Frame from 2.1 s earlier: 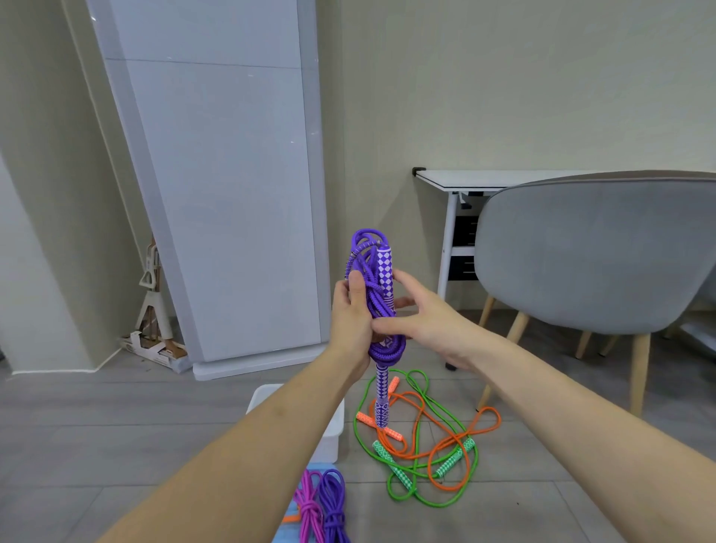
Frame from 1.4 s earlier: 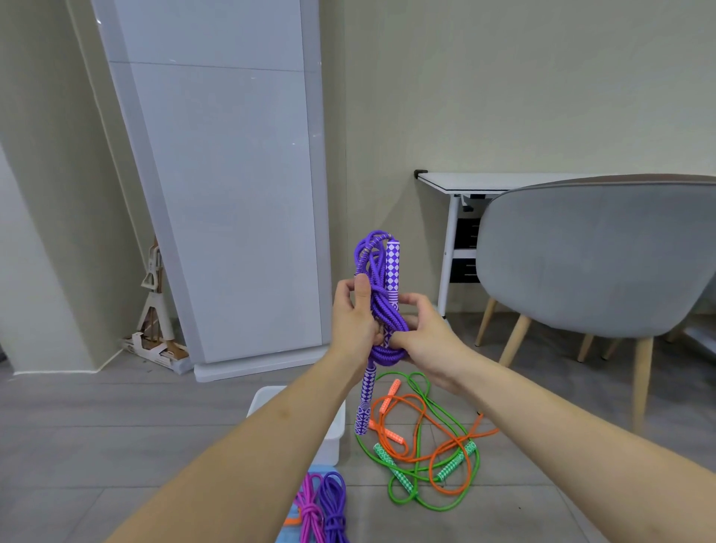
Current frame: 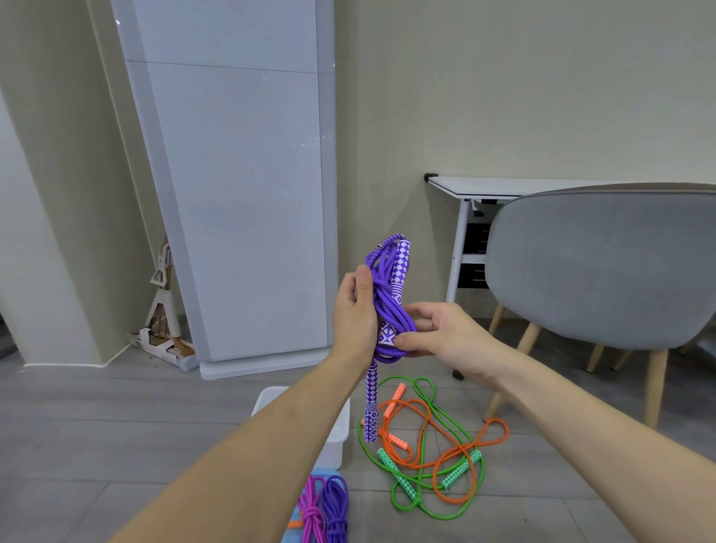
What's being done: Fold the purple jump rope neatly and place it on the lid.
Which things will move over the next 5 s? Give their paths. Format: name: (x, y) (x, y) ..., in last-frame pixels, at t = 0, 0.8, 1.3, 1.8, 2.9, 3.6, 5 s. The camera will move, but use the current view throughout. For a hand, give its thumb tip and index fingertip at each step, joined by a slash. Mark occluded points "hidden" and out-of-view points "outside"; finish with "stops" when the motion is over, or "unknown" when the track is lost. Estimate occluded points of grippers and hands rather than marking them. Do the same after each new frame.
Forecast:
purple jump rope with patterned handles: (387, 302) (391, 306) (401, 310) (408, 324) (398, 310) (418, 334) (390, 312)
left hand: (364, 268)/(376, 292) (365, 272)/(382, 295) (380, 271)/(399, 290) (389, 282)/(412, 301) (382, 277)/(390, 289) (435, 299)/(429, 316) (379, 280)/(390, 302)
right hand: (398, 345)/(387, 320) (404, 349)/(393, 323) (406, 349)/(413, 280) (411, 358)/(410, 283) (430, 280)/(415, 282) (425, 291)/(417, 273) (397, 341)/(420, 337)

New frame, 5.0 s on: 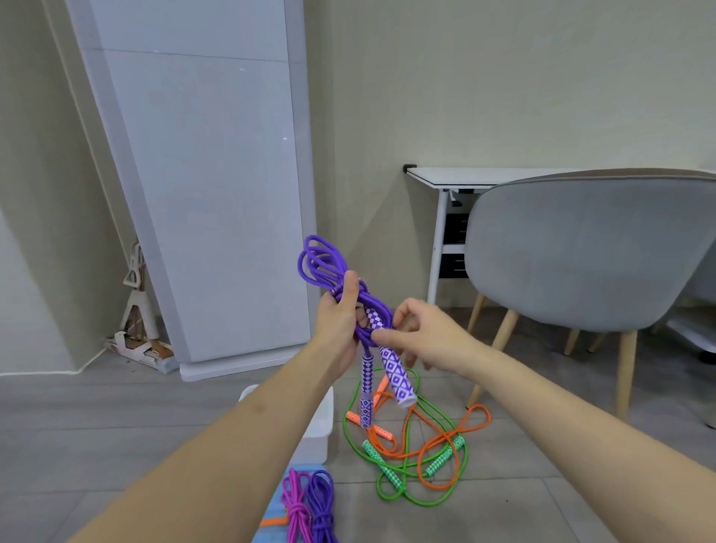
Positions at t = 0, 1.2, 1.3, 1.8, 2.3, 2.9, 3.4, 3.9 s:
purple jump rope with patterned handles: (364, 305) (352, 310) (359, 313) (384, 332) (380, 341) (382, 326) (376, 320) (375, 317)
left hand: (352, 272)/(364, 294) (341, 284)/(344, 294) (350, 291)/(356, 298) (403, 314)/(404, 310) (379, 305)/(398, 318) (374, 297)/(396, 301) (367, 292)/(386, 286) (361, 276)/(383, 272)
right hand: (371, 334)/(395, 329) (370, 348)/(373, 339) (387, 287)/(384, 293) (391, 257)/(390, 282) (384, 279)/(386, 297) (384, 276)/(375, 271) (412, 253)/(394, 266) (400, 259)/(408, 273)

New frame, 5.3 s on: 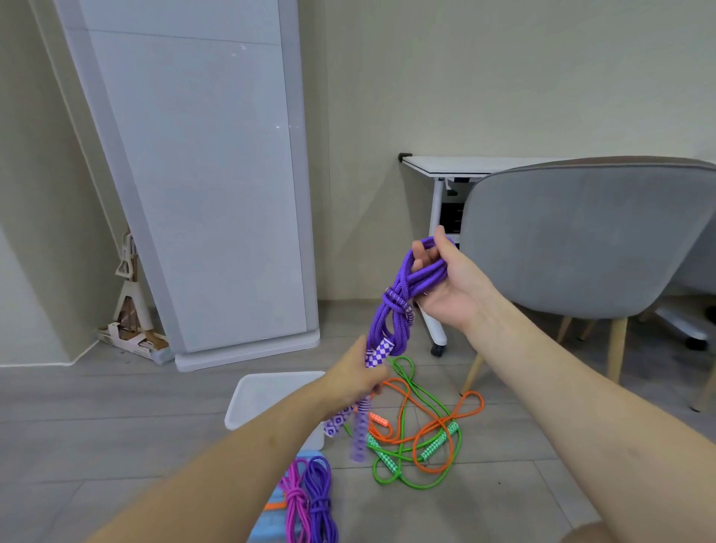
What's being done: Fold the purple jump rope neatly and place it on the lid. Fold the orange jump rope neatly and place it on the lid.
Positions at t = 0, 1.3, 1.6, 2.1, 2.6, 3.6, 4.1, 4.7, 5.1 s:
purple jump rope with patterned handles: (395, 308) (413, 336) (386, 331) (380, 339) (321, 430) (310, 521) (308, 507) (307, 494) (307, 494)
orange jump rope: (415, 420) (415, 420) (415, 420) (415, 420) (415, 420) (415, 420) (415, 420) (415, 420) (400, 412)
left hand: (387, 371)/(388, 350) (348, 377)/(350, 363) (340, 391)/(350, 373) (361, 395)/(353, 372) (293, 480)/(290, 470) outside (311, 528)/(311, 519) (361, 462)/(361, 457) (353, 449)/(354, 447)
right hand: (432, 228)/(430, 249) (423, 266)/(441, 289) (418, 253)/(416, 275) (391, 260)/(393, 276) (344, 384)/(342, 387) (307, 482)/(313, 466) (352, 469)/(348, 465) (421, 466)/(420, 461) (383, 426)/(384, 423)

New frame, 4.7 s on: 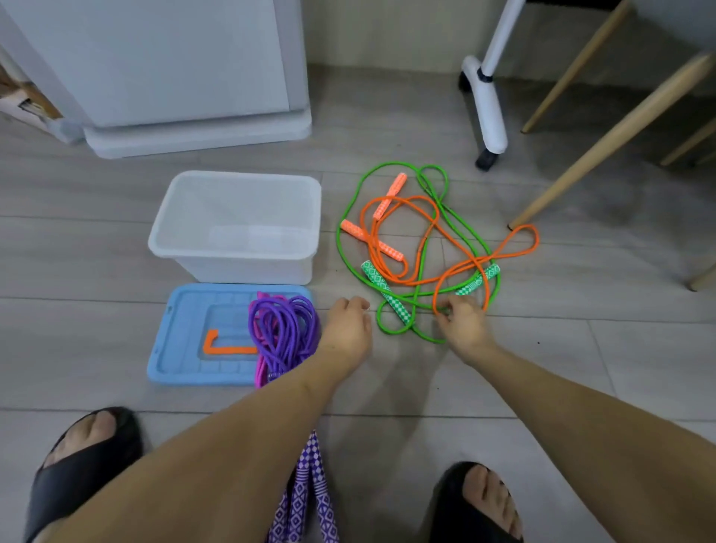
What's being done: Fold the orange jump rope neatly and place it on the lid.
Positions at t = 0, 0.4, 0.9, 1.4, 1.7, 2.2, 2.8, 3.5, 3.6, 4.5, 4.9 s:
orange jump rope: (425, 244) (417, 240) (421, 248) (446, 255) (513, 268) (581, 182) outside outside outside outside outside
left hand: (363, 316)/(363, 307) (352, 296)/(353, 290) (339, 290)/(342, 286) (336, 228)/(339, 228) (353, 125)/outside unknown
right hand: (443, 320)/(442, 313) (398, 264)/(398, 259) (402, 282)/(405, 275) (477, 180)/(488, 195) (609, 18)/(613, 29) unknown

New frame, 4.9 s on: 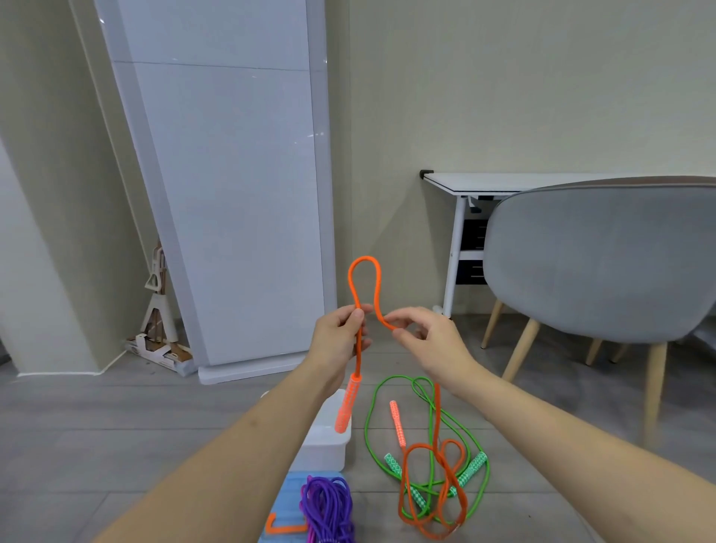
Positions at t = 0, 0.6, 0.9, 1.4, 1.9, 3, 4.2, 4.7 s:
orange jump rope: (365, 319) (375, 322) (360, 319) (346, 323) (380, 343) (336, 325) (381, 315) (381, 324)
left hand: (358, 313)/(373, 311) (373, 312)/(387, 316) (347, 296)/(361, 299) (342, 303)/(354, 308) (379, 322)/(386, 330) (336, 301)/(341, 315) (382, 313)/(396, 315) (385, 317)/(396, 320)
right hand: (396, 331)/(384, 320) (391, 326)/(382, 320) (396, 341)/(392, 341) (437, 347)/(434, 353) (406, 330)/(401, 336) (462, 335)/(465, 343) (406, 327)/(395, 309) (402, 330)/(382, 315)

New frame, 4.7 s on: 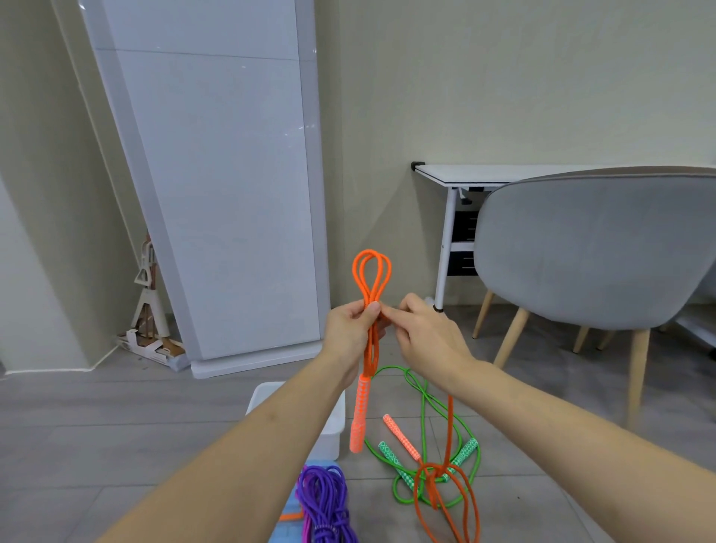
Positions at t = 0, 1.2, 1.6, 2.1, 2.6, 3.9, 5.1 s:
orange jump rope: (373, 313) (350, 324) (368, 337) (359, 313) (340, 309) (356, 307) (359, 331)
left hand: (377, 307)/(388, 310) (352, 295)/(364, 306) (377, 311)/(384, 325) (368, 297)/(365, 314) (346, 285)/(342, 300) (359, 293)/(364, 307) (370, 309)/(379, 327)
right hand: (394, 319)/(373, 305) (406, 325)/(399, 327) (394, 316)/(386, 316) (424, 313)/(430, 327) (441, 301)/(430, 304) (374, 316)/(365, 313) (384, 320)/(378, 322)

